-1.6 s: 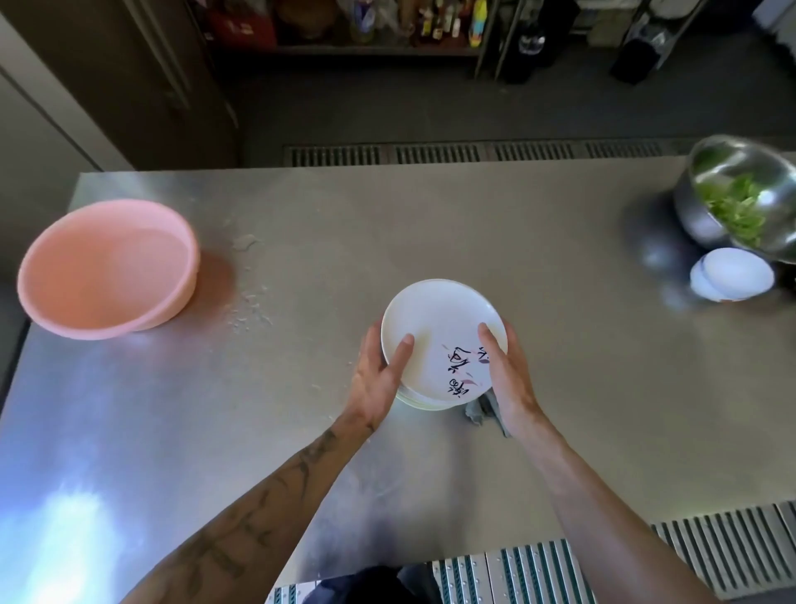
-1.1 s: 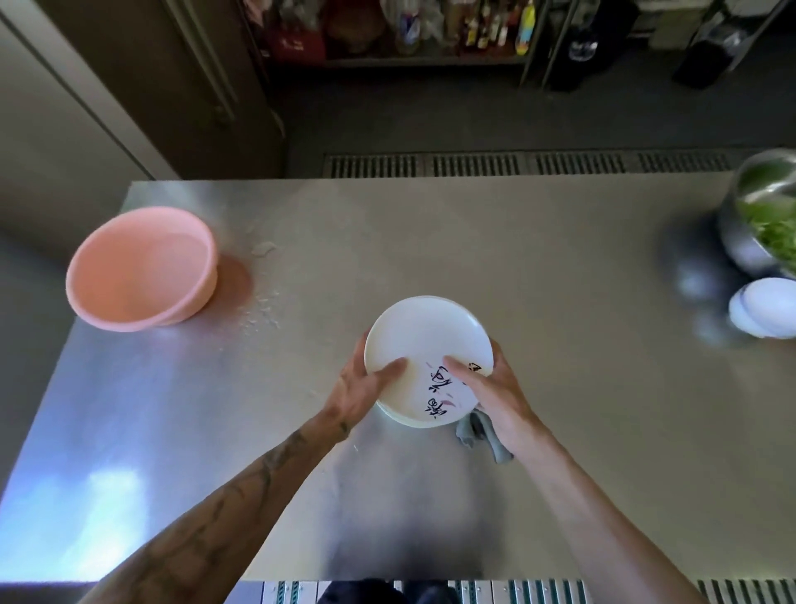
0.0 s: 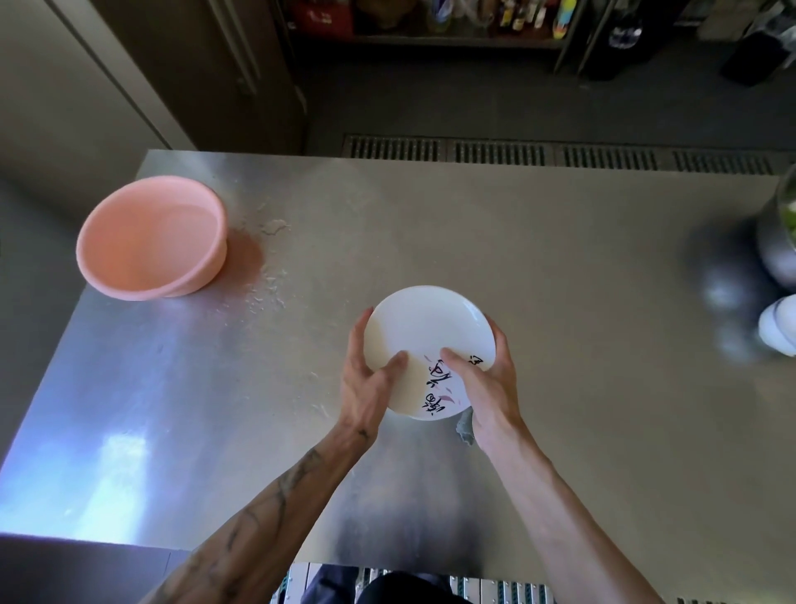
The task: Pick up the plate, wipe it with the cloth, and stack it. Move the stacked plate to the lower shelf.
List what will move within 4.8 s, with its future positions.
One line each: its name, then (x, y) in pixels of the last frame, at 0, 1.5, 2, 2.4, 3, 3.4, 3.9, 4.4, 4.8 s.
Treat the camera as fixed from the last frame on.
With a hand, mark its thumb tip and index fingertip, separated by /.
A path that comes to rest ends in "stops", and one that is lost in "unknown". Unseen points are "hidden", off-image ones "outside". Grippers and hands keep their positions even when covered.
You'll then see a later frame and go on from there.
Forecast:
stack of white plates with black calligraphy: (429, 352) (428, 349) (424, 335) (431, 352) (524, 495) outside outside outside (543, 515)
left hand: (407, 356)/(376, 309) (406, 354)/(378, 304) (401, 335)/(377, 288) (406, 353)/(373, 299) (503, 537)/(463, 445) outside outside outside (536, 529)/(522, 497)
right hand: (442, 354)/(474, 315) (438, 352)/(471, 317) (432, 339)/(465, 306) (442, 354)/(475, 317) (547, 520)/(593, 466) outside outside outside (550, 522)/(563, 500)

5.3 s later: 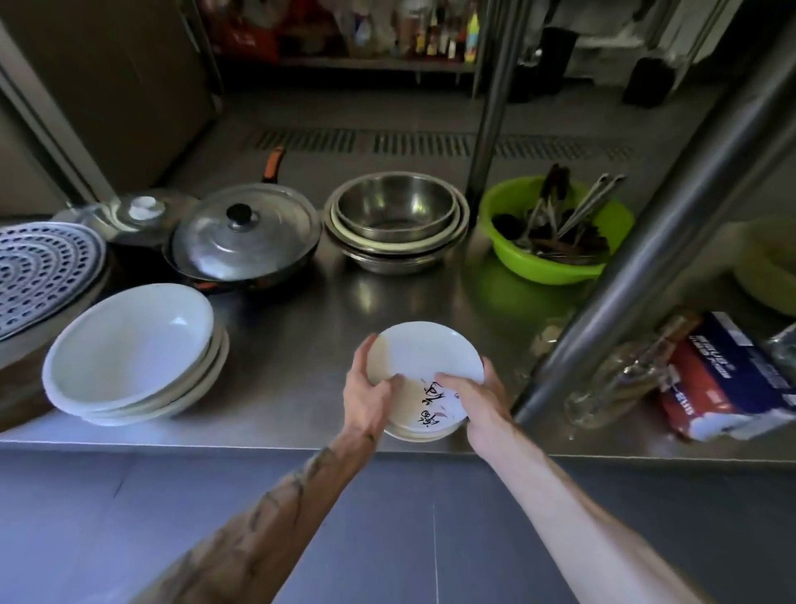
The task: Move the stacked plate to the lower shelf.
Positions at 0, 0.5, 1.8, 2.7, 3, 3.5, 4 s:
stack of white plates with black calligraphy: (424, 379) (410, 369) (408, 351) hidden hidden hidden hidden
left hand: (401, 382)/(382, 336) (389, 370)/(371, 331) (389, 350)/(366, 313) unknown
right hand: (435, 381)/(456, 359) (416, 370)/(442, 339) (419, 333)/(454, 313) unknown

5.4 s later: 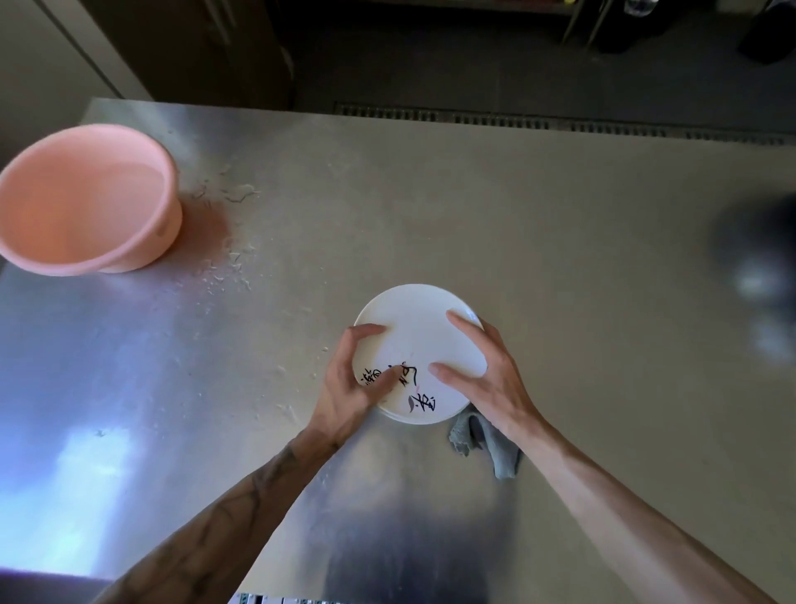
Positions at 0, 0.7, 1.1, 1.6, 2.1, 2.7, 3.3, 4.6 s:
stack of white plates with black calligraphy: (418, 354) (432, 355) (493, 394) outside outside outside outside (510, 438)
left hand: (399, 366)/(381, 330) (417, 366)/(413, 331) (488, 428)/(476, 369) outside unknown
right hand: (434, 365)/(449, 314) (450, 370)/(471, 308) (525, 423)/(553, 333) outside outside outside outside/(593, 595) (517, 447)/(528, 420)

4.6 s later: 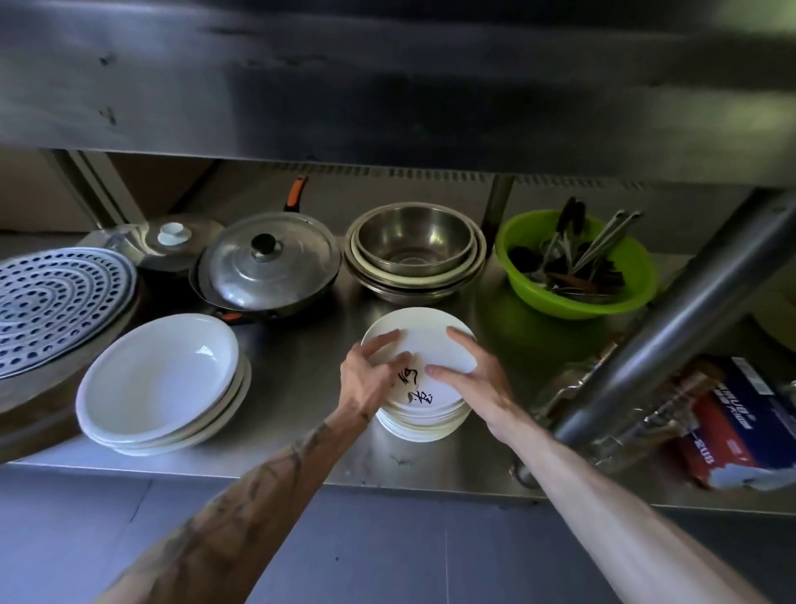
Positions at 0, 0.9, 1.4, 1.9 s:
left hand: (411, 352)/(402, 329) (410, 353)/(402, 331) (417, 358)/(405, 331) (402, 384)/(379, 342)
right hand: (428, 369)/(447, 329) (428, 369)/(447, 331) (418, 365)/(447, 327) (436, 383)/(455, 344)

